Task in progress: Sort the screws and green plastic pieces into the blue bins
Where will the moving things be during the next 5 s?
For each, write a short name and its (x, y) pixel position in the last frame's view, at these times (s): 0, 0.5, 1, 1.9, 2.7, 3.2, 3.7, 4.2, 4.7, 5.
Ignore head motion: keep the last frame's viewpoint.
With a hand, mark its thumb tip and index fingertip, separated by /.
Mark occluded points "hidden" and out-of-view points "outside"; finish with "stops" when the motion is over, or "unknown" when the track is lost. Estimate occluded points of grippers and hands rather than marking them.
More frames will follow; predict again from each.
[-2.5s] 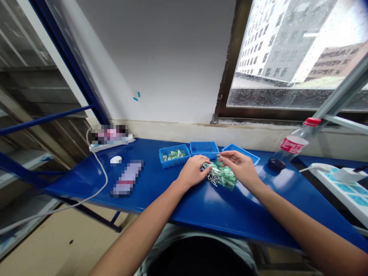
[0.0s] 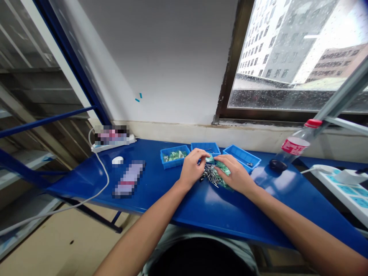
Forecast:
small green plastic bag: (210, 159) (211, 159) (215, 159) (218, 161) (216, 158) (216, 161) (213, 160) (215, 159) (216, 159) (213, 161)
left hand: (204, 158)/(211, 158) (214, 160)/(215, 155) (214, 163)/(214, 154) (217, 172)/(222, 163) (214, 162)/(213, 158) (214, 165)/(216, 161) (215, 166)/(212, 160) (218, 165)/(210, 158) (216, 164)/(210, 160) (219, 168)/(218, 159)
right hand: (217, 168)/(213, 160) (220, 164)/(218, 161) (217, 167)/(219, 158) (219, 163)/(220, 156) (217, 164)/(218, 163) (221, 161)/(219, 156) (217, 166)/(217, 164) (217, 167)/(220, 164) (218, 164)/(220, 162) (217, 169)/(218, 161)

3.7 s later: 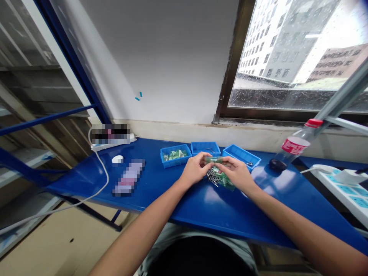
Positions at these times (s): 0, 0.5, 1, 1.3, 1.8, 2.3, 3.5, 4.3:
small green plastic bag: (213, 159) (215, 159) (216, 158) (213, 160) (212, 162) (212, 160) (215, 160) (183, 145)
left hand: (215, 165)/(212, 159) (218, 164)/(210, 158) (216, 163)/(210, 159) (219, 168)/(218, 158) (216, 166)/(214, 157) (215, 165)/(216, 162) (211, 163)/(212, 159) (182, 147)/(182, 137)

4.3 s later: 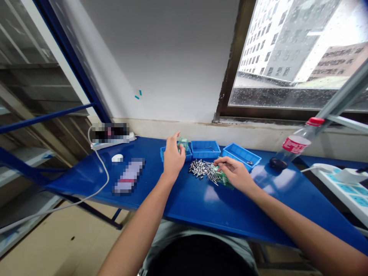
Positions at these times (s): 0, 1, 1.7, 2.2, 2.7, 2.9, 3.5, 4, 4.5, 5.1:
small green plastic bag: (182, 144) (179, 152) stops
silver screw: hidden hidden (207, 172) (213, 164) (214, 160) (216, 162) (212, 163) (215, 162) (212, 163) (215, 161)
left hand: (181, 146)/(182, 136) (185, 150)/(183, 154) (205, 158)/(208, 159) (212, 167)/(216, 161) (214, 164)/(215, 157) (215, 166)/(217, 165) (210, 167)/(215, 164) (215, 166)/(215, 166) stops
right hand: (219, 164)/(215, 164) (209, 180)/(200, 179) (209, 175)/(206, 177) (217, 165)/(214, 165) (218, 165)/(213, 161) (217, 166)/(216, 163) (214, 167)/(215, 165) (217, 167)/(215, 164) (216, 166)/(214, 164) (216, 164)/(218, 161)

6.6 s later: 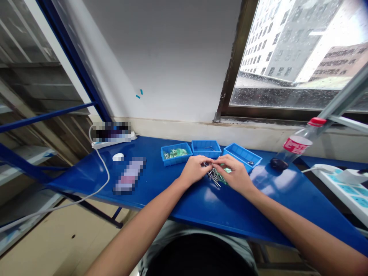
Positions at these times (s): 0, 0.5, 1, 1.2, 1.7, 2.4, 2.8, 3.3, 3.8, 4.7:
silver screw: (213, 162) (215, 162) (214, 161) (215, 161) (215, 161) (220, 158) (234, 149) (228, 152) (220, 157) hidden
left hand: (212, 166)/(216, 164) (214, 166)/(216, 163) (214, 164)/(216, 162) (216, 163)/(216, 160) (217, 164)/(217, 161) (212, 162)/(213, 157) (211, 167)/(211, 160) (214, 173)/(218, 174) (214, 165)/(219, 159) (215, 164)/(218, 161)
right hand: (216, 165)/(213, 164) (217, 164)/(216, 165) (217, 164)/(213, 164) (219, 162)/(214, 164) (218, 162)/(214, 164) (220, 162)/(221, 159) (235, 154)/(231, 150) (228, 158)/(226, 152) (219, 164)/(219, 158) (223, 158)/(217, 159)

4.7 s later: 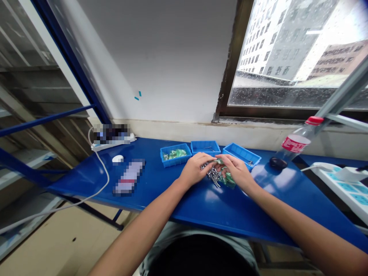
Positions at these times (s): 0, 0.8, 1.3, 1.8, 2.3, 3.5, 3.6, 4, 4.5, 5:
left hand: (214, 165)/(217, 161) (213, 163)/(216, 152) (219, 172)/(223, 158) (211, 163)/(216, 157) (218, 172)/(221, 161) (216, 163)/(218, 154) (216, 162)/(217, 149) (220, 171)/(223, 156) (215, 161)/(218, 152) (221, 170)/(225, 160)
right hand: (222, 158)/(216, 159) (217, 166)/(217, 159) (223, 160)/(221, 152) (218, 164)/(215, 159) (218, 162)/(218, 155) (221, 163)/(221, 159) (221, 164)/(222, 162) (224, 159)/(224, 156) (222, 160)/(221, 157) (226, 159)/(226, 151)

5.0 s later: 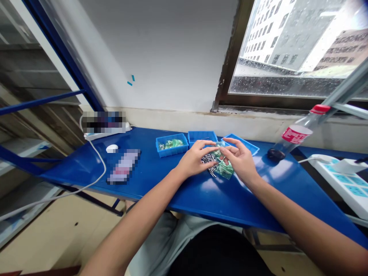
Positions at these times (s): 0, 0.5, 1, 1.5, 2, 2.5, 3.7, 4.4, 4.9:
small green plastic bag: (220, 147) (200, 141) (179, 142) (176, 142) stops
silver screw: hidden hidden hidden (208, 164) (214, 154) stops
left hand: (216, 161)/(221, 150) (200, 144)/(203, 141) (174, 143)/(178, 144) (198, 146)/(203, 145) (208, 154)/(213, 151) (211, 154)/(215, 152) (214, 159)/(212, 155) (214, 153)/(214, 145) (216, 154)/(212, 153)
right hand: (222, 149)/(222, 142) (222, 153)/(219, 149) (210, 172)/(206, 166) (212, 167)/(207, 167) (216, 156)/(216, 155) (217, 155)/(219, 153) (216, 156)/(216, 155) stops

